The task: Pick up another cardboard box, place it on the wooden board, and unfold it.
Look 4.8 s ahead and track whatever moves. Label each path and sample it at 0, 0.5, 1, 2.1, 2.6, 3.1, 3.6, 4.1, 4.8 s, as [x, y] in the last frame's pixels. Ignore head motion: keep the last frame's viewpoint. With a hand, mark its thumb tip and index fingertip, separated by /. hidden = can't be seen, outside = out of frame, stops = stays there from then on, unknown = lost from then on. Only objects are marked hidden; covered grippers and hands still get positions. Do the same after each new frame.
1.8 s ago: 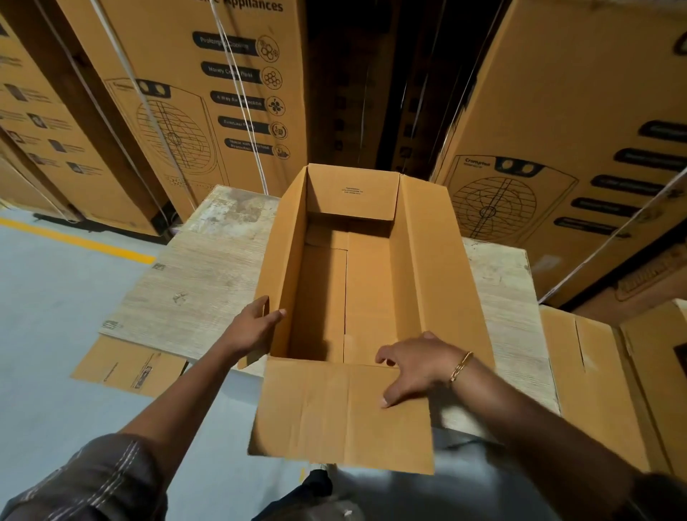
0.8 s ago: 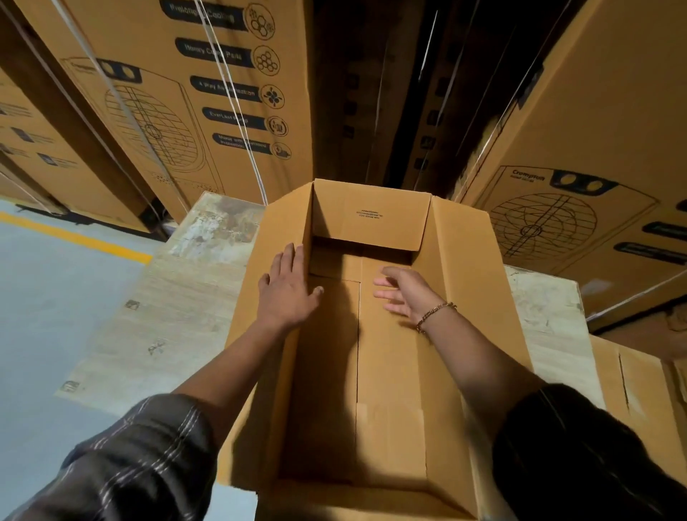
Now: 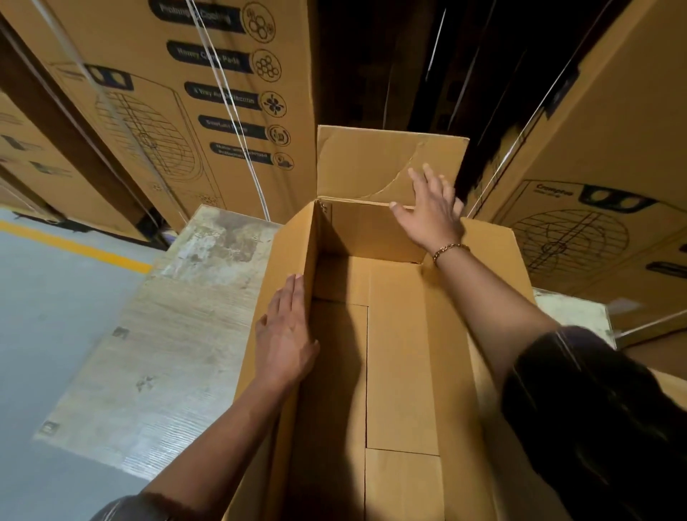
Crompton cardboard box with torn flap patches: [370, 376] [372, 369] [383, 405] [386, 439] [392, 455] [362, 399] [339, 412] [276, 415] [248, 417]
left hand: [315, 334]/[293, 271] [314, 335]/[295, 270] [319, 367]/[290, 308] [399, 469]/[343, 360] [375, 457]/[306, 380] [247, 406]/[271, 394] [316, 460]/[237, 357] [285, 457]/[179, 386] [229, 444]/[171, 376]
right hand: [394, 202]/[410, 173] [411, 226]/[422, 201] [564, 444]/[567, 422] [488, 426]/[497, 388] [488, 514]/[486, 426] [413, 485]/[428, 414] [359, 478]/[385, 418] [308, 487]/[318, 458] [256, 457]/[306, 392]

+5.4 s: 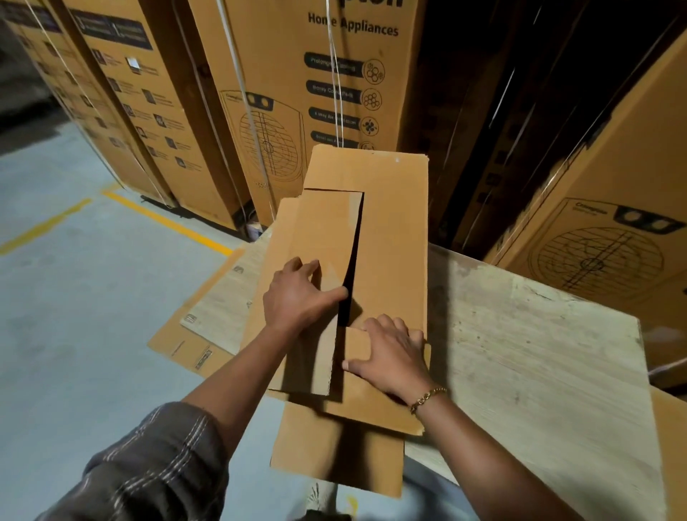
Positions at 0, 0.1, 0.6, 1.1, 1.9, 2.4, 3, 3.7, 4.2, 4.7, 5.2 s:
Crompton cardboard box with torn flap patches: [352, 290] [353, 287] [368, 295] [381, 292] [397, 295] [468, 315] [508, 340] [472, 317] [475, 324] [457, 304] [440, 312]
left hand: [348, 288]/[314, 260] [349, 281]/[316, 258] [349, 259]/[323, 249] [362, 267]/[334, 249] [317, 251]/[335, 259] [457, 230]/[450, 238] [534, 296]/[523, 312] [404, 321]/[382, 324] [364, 308]/[358, 294] [378, 283]/[366, 267] [372, 291]/[355, 291]
right hand: [341, 355]/[356, 324] [345, 358]/[360, 328] [392, 425]/[393, 428] [399, 519]/[399, 495] [492, 357]/[490, 333] [575, 409]/[572, 416] [565, 381]/[570, 373] [530, 332]/[553, 329] [577, 305]/[554, 304] [552, 320]/[554, 318] [511, 328]/[522, 337]

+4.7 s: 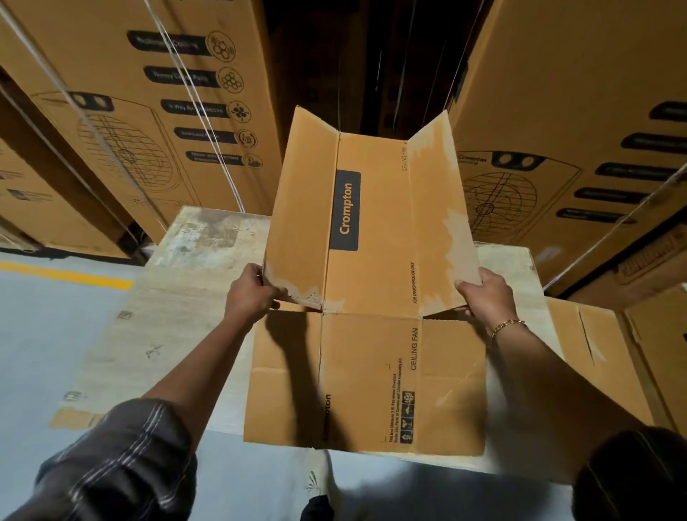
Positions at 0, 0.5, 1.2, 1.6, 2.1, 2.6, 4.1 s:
Crompton cardboard box with torn flap patches: [370, 290] [363, 300] [362, 296] [343, 286] [217, 330] outside outside
left hand: [285, 291]/[268, 277] [287, 297]/[271, 299] [274, 306]/[269, 324] [236, 331]/[232, 354] [49, 452]/[61, 480] outside outside
right hand: [458, 281]/[460, 278] [429, 294]/[440, 299] [445, 338]/[449, 348] [448, 339]/[456, 341] [352, 363]/[360, 356] [107, 425]/[115, 430] [27, 372]/[31, 389]

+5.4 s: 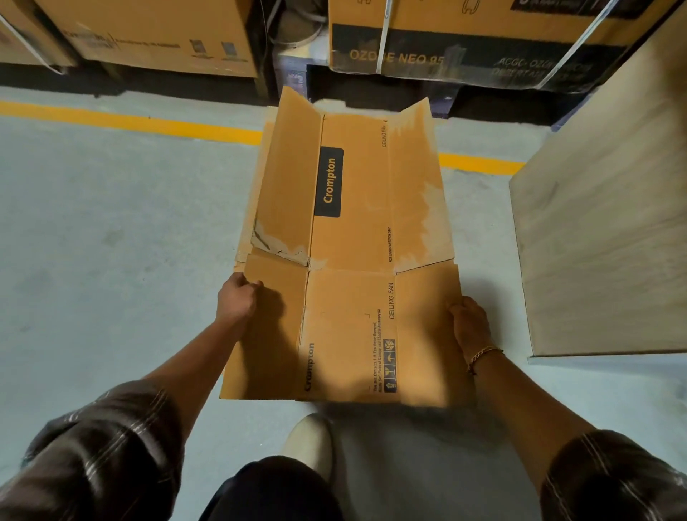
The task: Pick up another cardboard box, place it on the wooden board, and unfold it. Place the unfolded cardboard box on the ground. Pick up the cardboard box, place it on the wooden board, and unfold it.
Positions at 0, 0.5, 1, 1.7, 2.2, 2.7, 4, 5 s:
Crompton cardboard box with torn flap patches: [351, 255] [335, 253] [414, 366] stops
left hand: [256, 281]/[255, 288] [243, 290]/[235, 277] [291, 279]/[265, 242] unknown
right hand: [452, 306]/[448, 313] [418, 317]/[415, 306] [392, 292]/[415, 264] unknown

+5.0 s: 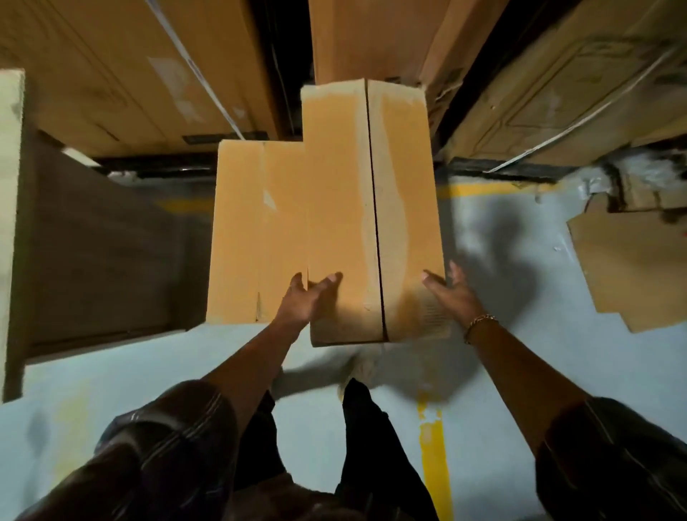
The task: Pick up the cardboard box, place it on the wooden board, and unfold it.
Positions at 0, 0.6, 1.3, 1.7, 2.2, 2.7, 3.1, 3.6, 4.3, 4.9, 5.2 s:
Crompton cardboard box with stripped center seam: [375, 215] [338, 200] outside outside outside outside outside outside outside outside outside
left hand: [338, 273]/[303, 276] [297, 289]/[273, 283] outside outside outside outside outside outside outside outside outside
right hand: [419, 275]/[449, 261] [393, 272]/[406, 255] outside outside outside outside outside outside outside outside outside

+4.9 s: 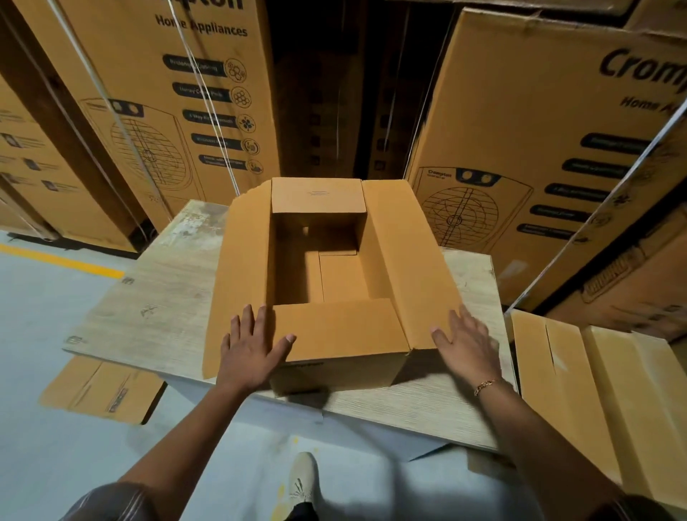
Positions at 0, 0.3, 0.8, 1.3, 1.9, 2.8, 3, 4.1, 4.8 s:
Crompton cardboard box with stripped center seam: [331, 281] [323, 280] [322, 278] [324, 285] [325, 290] [321, 273] [322, 268] [334, 279] [327, 283]
left hand: [290, 333]/[260, 302] [291, 334]/[262, 304] [258, 297]/[266, 303] [259, 301]/[264, 301] [281, 306]/[260, 286] [283, 268]/[261, 234] [285, 271]/[264, 233] [294, 272]/[270, 237] [278, 324]/[275, 346]
right hand: [433, 326]/[448, 312] [395, 318]/[408, 306] [362, 274]/[371, 299] [376, 308]/[380, 316] [352, 371]/[378, 360] [322, 208]/[315, 222] [324, 176]/[335, 171] [445, 255]/[440, 260] [331, 249]/[327, 252]

